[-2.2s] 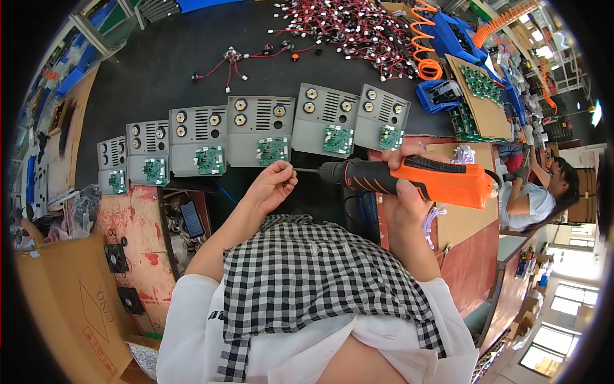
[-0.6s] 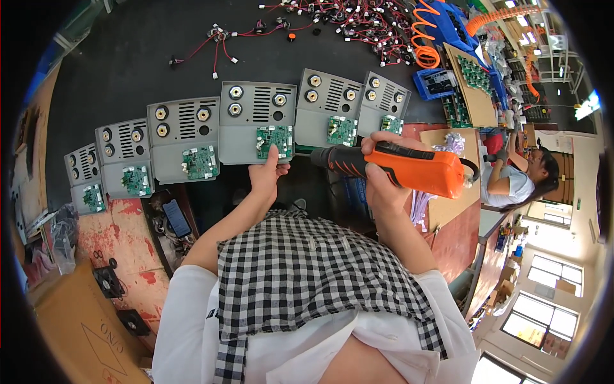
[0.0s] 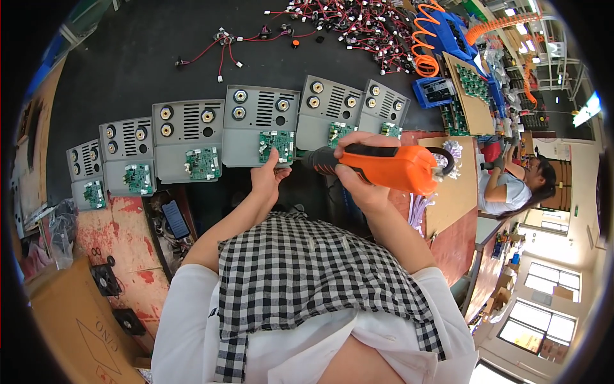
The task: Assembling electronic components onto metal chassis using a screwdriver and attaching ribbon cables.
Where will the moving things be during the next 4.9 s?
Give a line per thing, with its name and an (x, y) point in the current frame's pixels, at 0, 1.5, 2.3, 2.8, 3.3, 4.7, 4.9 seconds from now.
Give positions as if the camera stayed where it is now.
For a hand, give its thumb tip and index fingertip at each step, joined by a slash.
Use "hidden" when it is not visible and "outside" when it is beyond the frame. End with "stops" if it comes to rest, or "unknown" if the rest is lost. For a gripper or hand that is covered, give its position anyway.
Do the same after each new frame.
orange and black electric screwdriver: (379, 165) (397, 164) (351, 147) (346, 129) (416, 164) (357, 166) (349, 168)
gray metal chassis with green circuit board: (260, 126) (262, 124) (268, 128) (271, 118) (268, 125) stops
left hand: (274, 150)/(278, 151) (271, 153)/(276, 158) (265, 156)/(276, 165) (268, 148)/(275, 160) (263, 359)/(259, 348) (232, 171)/(237, 170) (229, 174)/(236, 174)
right hand: (340, 170)/(368, 143) (385, 173)/(412, 140) (313, 153)/(337, 123) (303, 140)/(325, 111) (384, 168)/(422, 136) (342, 181)/(372, 127) (335, 186)/(366, 130)

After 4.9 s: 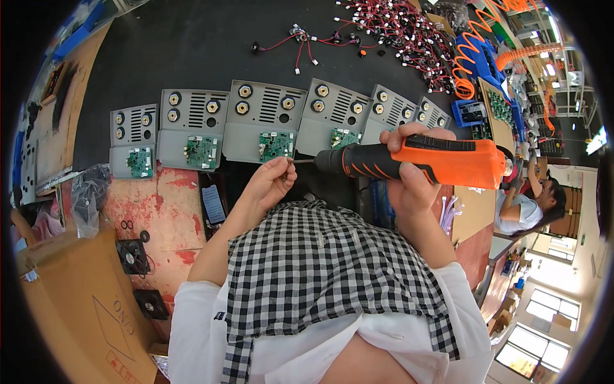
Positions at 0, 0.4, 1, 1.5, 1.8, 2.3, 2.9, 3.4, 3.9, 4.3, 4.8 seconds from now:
orange and black electric screwdriver: (417, 161) (409, 165) (398, 158) (379, 150) (363, 167) (355, 163) (386, 164) (387, 159) (379, 156) (364, 135) (344, 149)
gray metal chassis with green circuit board: (264, 122) (264, 122) (259, 126) (262, 124) (260, 124) (260, 126) (255, 134) (255, 134) (255, 134) (276, 137) (270, 139)
left hand: (284, 160)/(290, 162) (284, 165)/(290, 173) (269, 154)/(277, 159) (272, 151)/(280, 158) (273, 151)/(279, 156) (269, 156)/(274, 159) (266, 174)/(271, 175) (268, 170)/(276, 172) (265, 172)/(290, 179) (276, 161)/(289, 173) (278, 157)/(286, 169)
right hand: (406, 174)/(430, 134) (391, 180)/(414, 138) (369, 167)/(397, 131) (345, 159)/(359, 133) (319, 175)/(330, 147) (314, 180)/(328, 147) (365, 172)/(386, 131) (368, 168)/(390, 131) (347, 164)/(371, 131) (330, 145)/(352, 114) (303, 164)/(317, 131)

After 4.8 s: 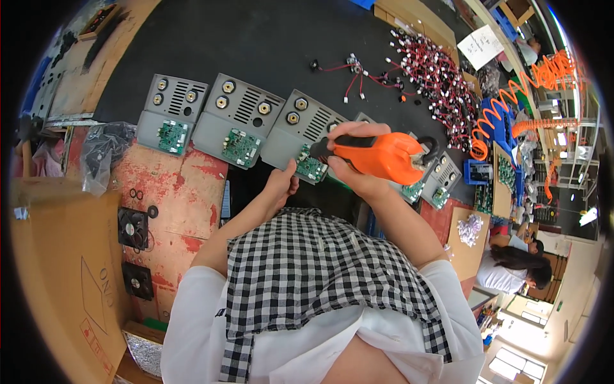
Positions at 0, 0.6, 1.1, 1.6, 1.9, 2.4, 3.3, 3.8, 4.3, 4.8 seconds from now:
orange and black electric screwdriver: (372, 156) (407, 176) (411, 173) (407, 179) (401, 179) (401, 174) (386, 171) (414, 170) (423, 170) (422, 169)
gray metal chassis with green circuit board: (302, 132) (342, 146) stops
gray metal chassis with green circuit board: (238, 120) (238, 120) (238, 120) (238, 120) (238, 120) (281, 127) (287, 129) (297, 130) stops
left hand: (294, 159)/(297, 172) (282, 171)/(289, 169) (278, 167)/(283, 167) (278, 169)/(283, 181) (269, 165)/(285, 176) (284, 156)/(284, 166) (286, 158)/(289, 163) (281, 177)/(288, 174) (281, 160)/(287, 160) (282, 161)/(286, 162)
right hand: (331, 160)/(355, 133) (383, 179)/(412, 151) (399, 178)/(428, 148) (387, 187)/(413, 154) (376, 187)/(403, 155) (377, 181)/(404, 152) (344, 183)/(369, 151) (393, 176)/(421, 146) (419, 178)/(447, 144) (415, 175)/(442, 142)

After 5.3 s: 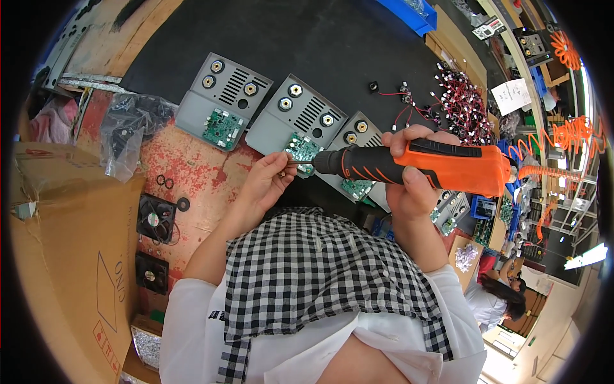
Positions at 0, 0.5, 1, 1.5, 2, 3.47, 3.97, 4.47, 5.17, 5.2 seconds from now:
orange and black electric screwdriver: (420, 166) (424, 173) (425, 142) (411, 179) (396, 127) (390, 152) (382, 161) (372, 135) (356, 120) (356, 120)
gray metal chassis with green circuit board: (296, 123) (296, 123) (302, 123) (303, 125) (298, 125) (311, 142) stops
gray metal chassis with green circuit board: (224, 101) (224, 101) (224, 101) (224, 101) (224, 101) (224, 101) (224, 101) (224, 101) (245, 96) (245, 96)
handful of small screws: (281, 176) (281, 178) hidden hidden hidden hidden hidden (236, 172) hidden hidden
left hand: (283, 155)/(290, 158) (280, 154)/(288, 161) (281, 150)/(288, 168) (287, 156)/(288, 165) (288, 151)/(288, 161) (254, 154)/(260, 153) (252, 155)/(257, 160) (229, 143)/(247, 153) (247, 123)/(248, 139) (247, 123)/(248, 139)
right hand: (409, 178)/(434, 142) (413, 188)/(439, 150) (403, 142)/(437, 115) (368, 187)/(404, 155) (343, 145)/(370, 104) (375, 161)/(409, 115) (361, 172)/(397, 124) (337, 146)/(368, 99) (316, 133)/(342, 91) (315, 133)/(340, 91)

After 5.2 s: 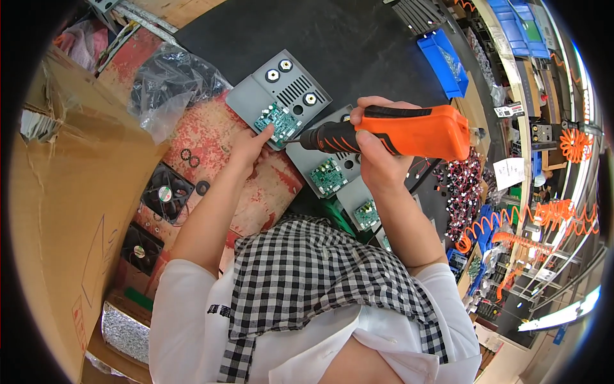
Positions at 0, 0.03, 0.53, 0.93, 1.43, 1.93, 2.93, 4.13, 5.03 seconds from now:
orange and black electric screwdriver: (393, 132) (393, 133) (372, 125) (405, 130) (428, 135) (452, 119) (430, 65) stops
gray metal chassis with green circuit board: (279, 99) (279, 99) (278, 96) (276, 99) (274, 96) (274, 96) (269, 91) (271, 88) (276, 87)
left hand: (272, 125)/(269, 141) (272, 125)/(269, 141) (271, 122)/(270, 135) (263, 135)/(262, 145) (269, 132)/(274, 133) (275, 125)/(282, 131) (261, 100)/(264, 118) stops
right hand: (359, 137)/(386, 108) (358, 136)/(385, 107) (318, 141)/(337, 109) (363, 138)/(393, 105) (407, 136)/(436, 108) (418, 125)/(444, 97) (394, 61)/(403, 47) (388, 66)/(397, 48) (386, 66)/(392, 45)

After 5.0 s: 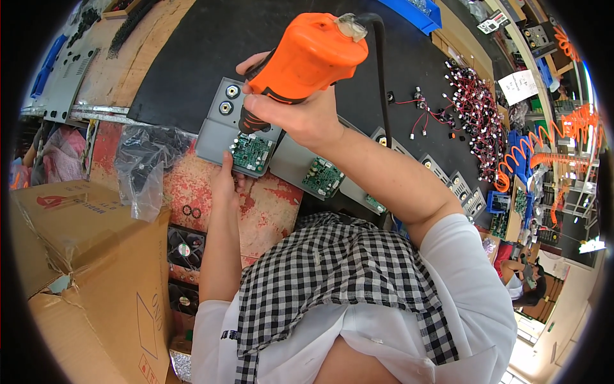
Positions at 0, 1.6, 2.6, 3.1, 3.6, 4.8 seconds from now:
orange and black electric screwdriver: (297, 67) (297, 65) (279, 65) (473, 307) (486, 312) (503, 279)
gray metal chassis with green circuit board: (235, 130) (236, 129) (251, 138) (251, 138) (251, 138) hidden
left hand: (226, 151)/(235, 162) (226, 152)/(235, 162) (216, 151)/(228, 161) (208, 355)/(215, 339) outside/(217, 366) (343, 192)/(341, 195)
right hand: (252, 104)/(248, 77) (252, 101)/(251, 78) (248, 116)/(253, 62) (456, 318)/(474, 293) (471, 320)/(489, 305) (511, 273)/(510, 284)

